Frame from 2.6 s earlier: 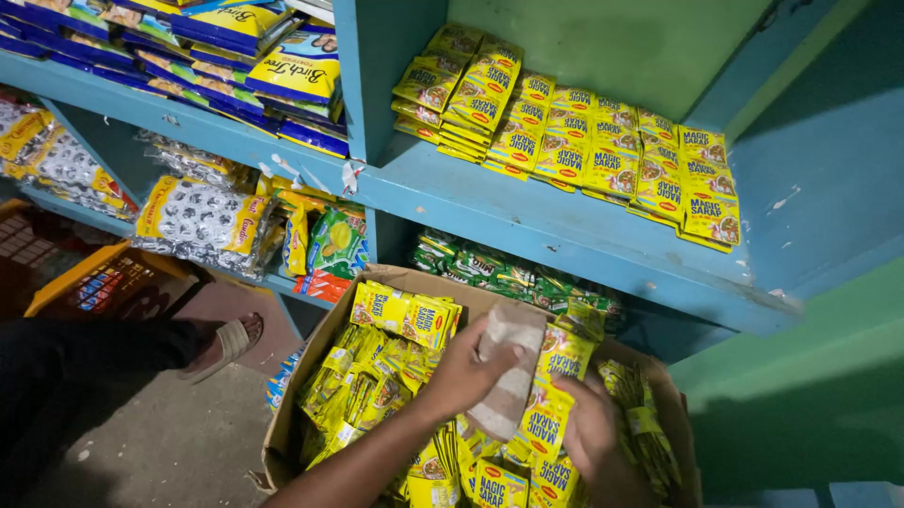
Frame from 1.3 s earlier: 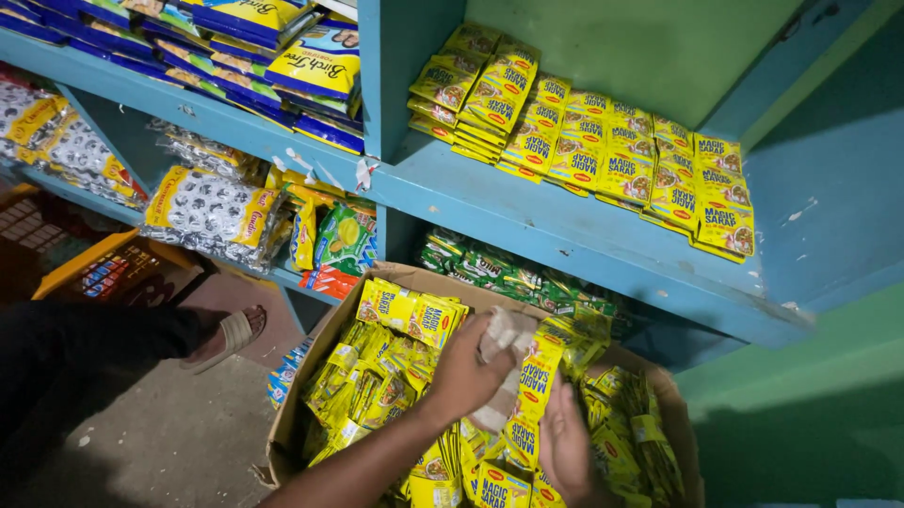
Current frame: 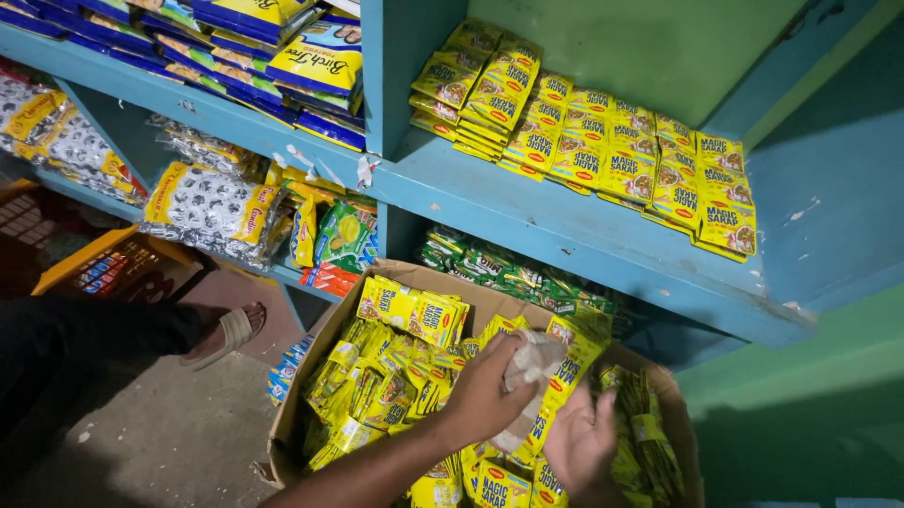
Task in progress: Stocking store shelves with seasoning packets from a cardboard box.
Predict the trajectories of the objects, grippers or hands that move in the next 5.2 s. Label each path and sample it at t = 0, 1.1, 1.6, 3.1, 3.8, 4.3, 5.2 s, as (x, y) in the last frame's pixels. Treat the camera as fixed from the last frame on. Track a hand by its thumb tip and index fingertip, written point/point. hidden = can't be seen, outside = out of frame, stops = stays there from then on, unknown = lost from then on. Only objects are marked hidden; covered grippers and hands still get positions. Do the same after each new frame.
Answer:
brown and white striped cloth: (528, 375) (520, 367) (498, 346) (515, 402) (529, 416) (517, 360) (521, 372)
yellow seasoning packet strip: (565, 373) (559, 379) (537, 372) (593, 398) (575, 374) (556, 377) (546, 378)
left hand: (532, 386)/(529, 343) (519, 364)/(511, 325) (502, 346)/(494, 311) (523, 390)/(540, 362) (530, 417)/(549, 396) (522, 357)/(525, 327) (526, 378)/(524, 344)
right hand: (609, 393)/(559, 345) (614, 394)/(567, 348) (564, 390)/(524, 358) (679, 393)/(622, 342) (610, 374)/(585, 360) (594, 381)/(545, 364) (558, 395)/(521, 360)

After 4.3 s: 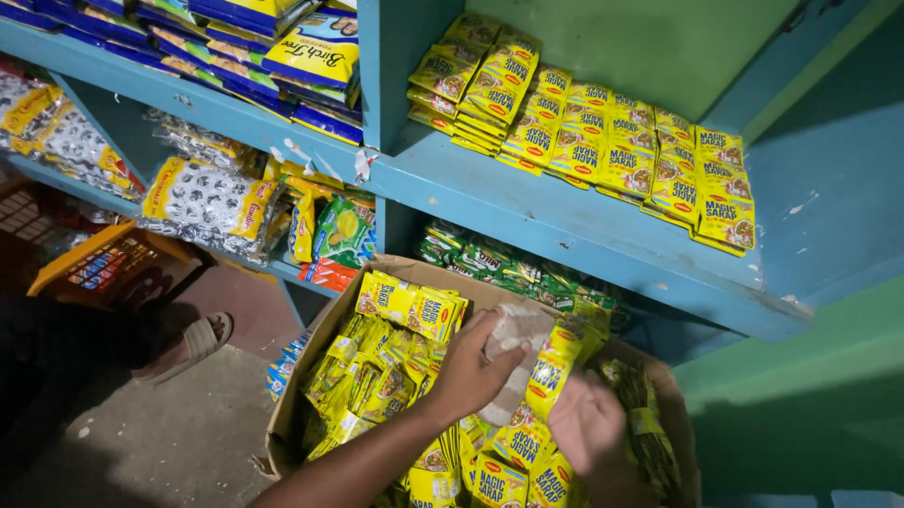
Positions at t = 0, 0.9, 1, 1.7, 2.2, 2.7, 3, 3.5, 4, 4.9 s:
brown and white striped cloth: (514, 356) (518, 368) (524, 371) (533, 367) (489, 376) (511, 396) (514, 408) (518, 374) (513, 353) (535, 389)
yellow seasoning packet strip: (552, 373) (543, 373) (545, 377) (568, 356) (565, 377) (565, 369) (573, 370) (553, 382) (543, 379) (575, 368)
left hand: (519, 352)/(522, 322) (522, 373)/(520, 339) (527, 379)/(526, 340) (534, 380)/(535, 340) (501, 352)/(517, 344) (515, 379)/(529, 363) (525, 396)/(539, 385) (520, 374)/(525, 338) (511, 360)/(512, 324) (537, 399)/(539, 357)
right hand: (590, 376)/(542, 359) (554, 390)/(518, 355) (558, 387)/(517, 353) (582, 385)/(529, 352) (664, 377)/(591, 330) (601, 363)/(564, 340) (593, 366)/(551, 336) (597, 365)/(537, 342) (583, 373)/(522, 352) (626, 369)/(572, 328)

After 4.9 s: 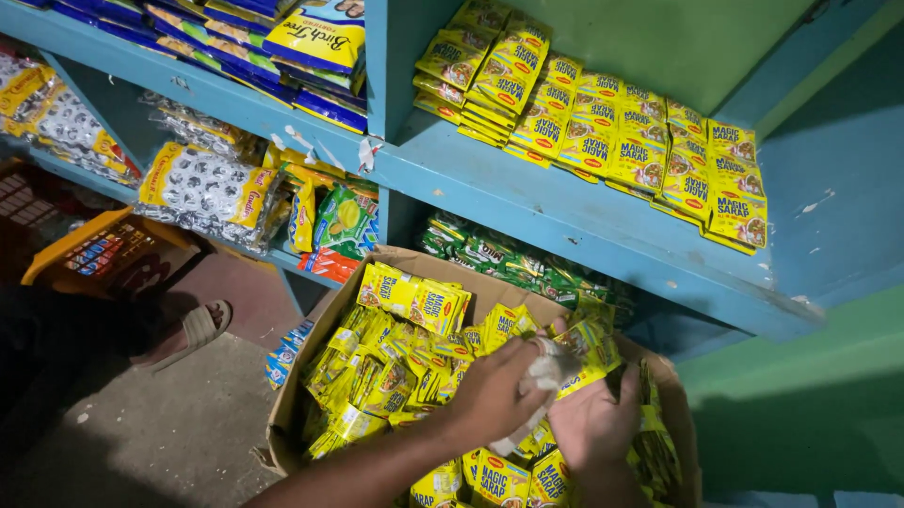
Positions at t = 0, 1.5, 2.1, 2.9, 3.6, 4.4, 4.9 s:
brown and white striped cloth: (541, 381) (515, 342) (521, 347) (509, 360) (510, 365) (513, 350) (517, 342)
yellow seasoning packet strip: (582, 361) (539, 373) (553, 373) (585, 375) (571, 353) (559, 367) (543, 370)
left hand: (542, 391)/(546, 349) (515, 352)/(513, 314) (521, 353)/(521, 317) (520, 338)/(521, 323) (516, 334)/(527, 325) (517, 333)/(528, 314) (518, 350)/(504, 300)
right hand: (634, 363)/(580, 321) (593, 370)/(515, 359) (621, 365)/(547, 337) (686, 371)/(613, 326) (616, 350)/(553, 328) (620, 352)/(548, 333) (578, 373)/(518, 351)

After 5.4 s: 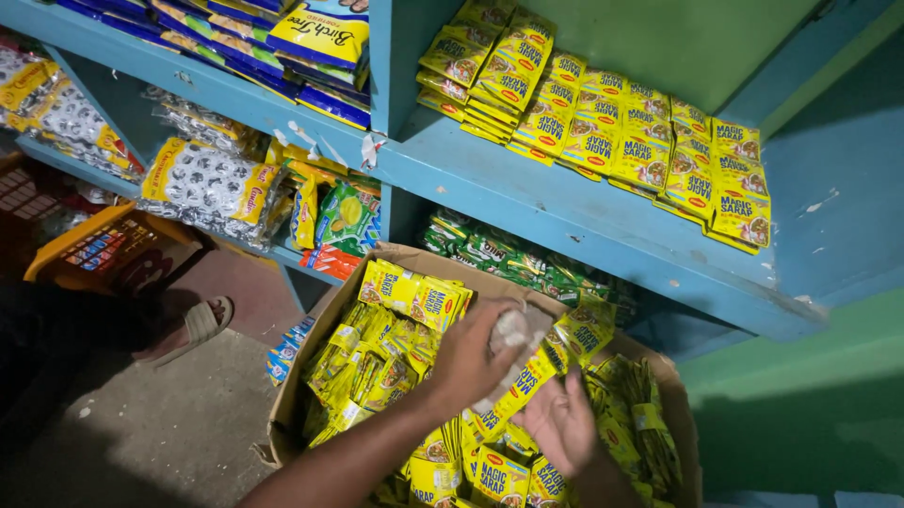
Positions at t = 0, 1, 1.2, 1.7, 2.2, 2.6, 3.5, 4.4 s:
brown and white striped cloth: (516, 343) (532, 354) (526, 351) (519, 337) (539, 371) (502, 379) (487, 362) (543, 351)
yellow seasoning packet strip: (541, 370) (572, 362) (567, 360) (556, 360) (574, 360) (574, 347) (544, 371) (554, 373)
left hand: (515, 347)/(517, 308) (518, 361)/(535, 326) (523, 359)/(530, 321) (523, 346)/(523, 308) (543, 382)/(551, 346) (518, 370)/(532, 345) (503, 337)/(518, 327) (539, 368)/(548, 322)
right hand: (575, 371)/(512, 348) (622, 361)/(577, 328) (612, 365)/(568, 331) (600, 368)/(548, 337) (596, 367)/(567, 337) (587, 360)/(552, 331) (533, 413)/(531, 357) (574, 372)/(538, 344)

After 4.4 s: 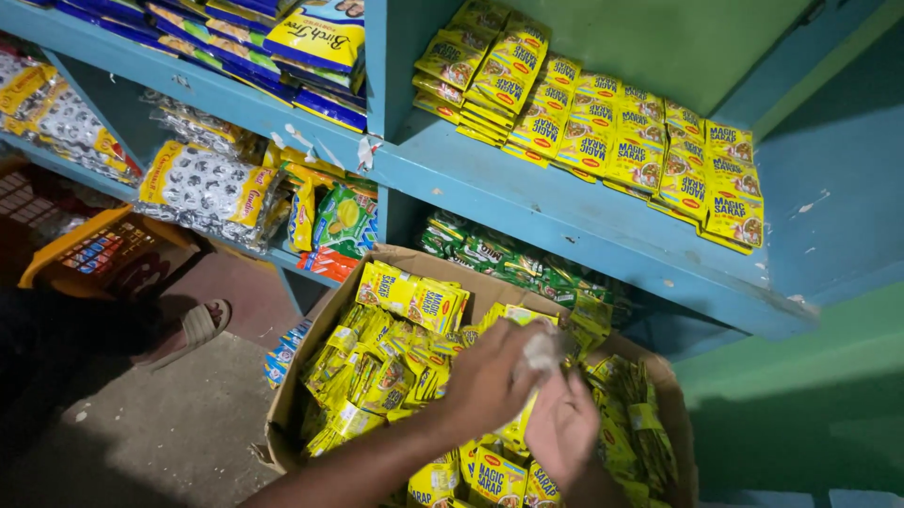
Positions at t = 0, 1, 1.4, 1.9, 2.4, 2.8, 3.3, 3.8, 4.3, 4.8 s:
brown and white striped cloth: (540, 353) (518, 339) (515, 321) (502, 414) (489, 362) (487, 381) (502, 351) (503, 343) (510, 337) (516, 339)
yellow seasoning packet strip: (551, 374) (544, 360) (536, 363) (592, 356) (532, 377) (548, 363) (545, 364) (539, 365) (555, 349) (579, 339)
left hand: (536, 370)/(545, 324) (517, 347)/(513, 315) (508, 336)/(515, 295) (523, 414)/(522, 400) (505, 346)/(515, 329) (499, 371)/(521, 353) (512, 335)/(511, 300) (505, 340)/(501, 305) (508, 338)/(509, 305) (515, 344)/(517, 317)
right hand: (571, 373)/(535, 346) (577, 388)/(540, 336) (549, 393)/(539, 366) (607, 361)/(600, 327) (576, 356)/(519, 339) (588, 352)/(532, 340) (576, 380)/(546, 331) (585, 394)/(533, 349) (598, 388)/(554, 332) (619, 381)/(579, 348)

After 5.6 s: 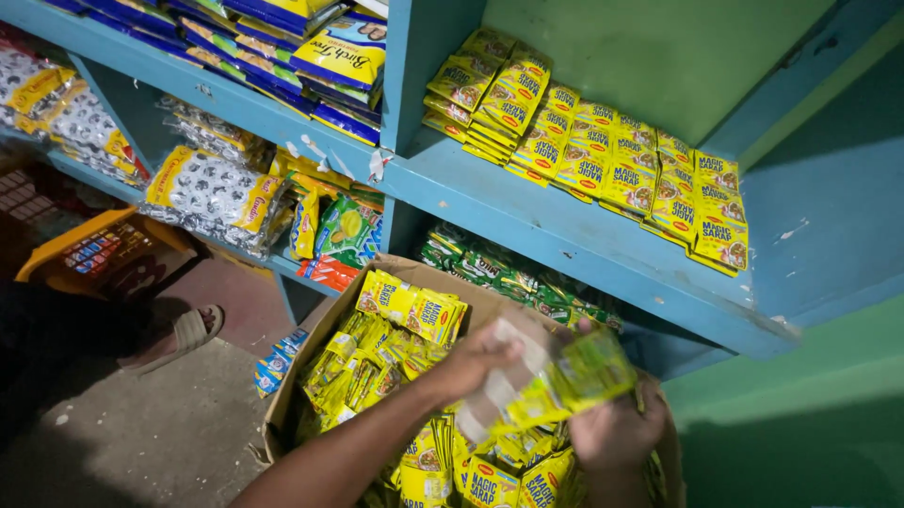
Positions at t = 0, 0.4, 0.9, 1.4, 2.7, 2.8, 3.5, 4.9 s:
brown and white striped cloth: (506, 373) (510, 362) (500, 346) (514, 344) (509, 319) (483, 324) (507, 360) (525, 353)
yellow seasoning packet strip: (572, 381) (551, 371) (549, 359) (546, 365) (552, 366) (569, 363) (539, 375) (547, 368)
left hand: (515, 352)/(528, 337) (513, 339)/(519, 318) (502, 323)/(507, 299) (511, 346)/(518, 313) (498, 332)/(507, 300) (487, 306)/(489, 281) (515, 338)/(524, 320) (519, 364)/(526, 337)
right hand: (638, 378)/(591, 327) (578, 381)/(548, 363) (602, 385)/(556, 343) (585, 392)/(533, 349) (618, 385)/(577, 343) (645, 392)/(598, 336) (569, 383)/(534, 363) (587, 404)/(534, 352)

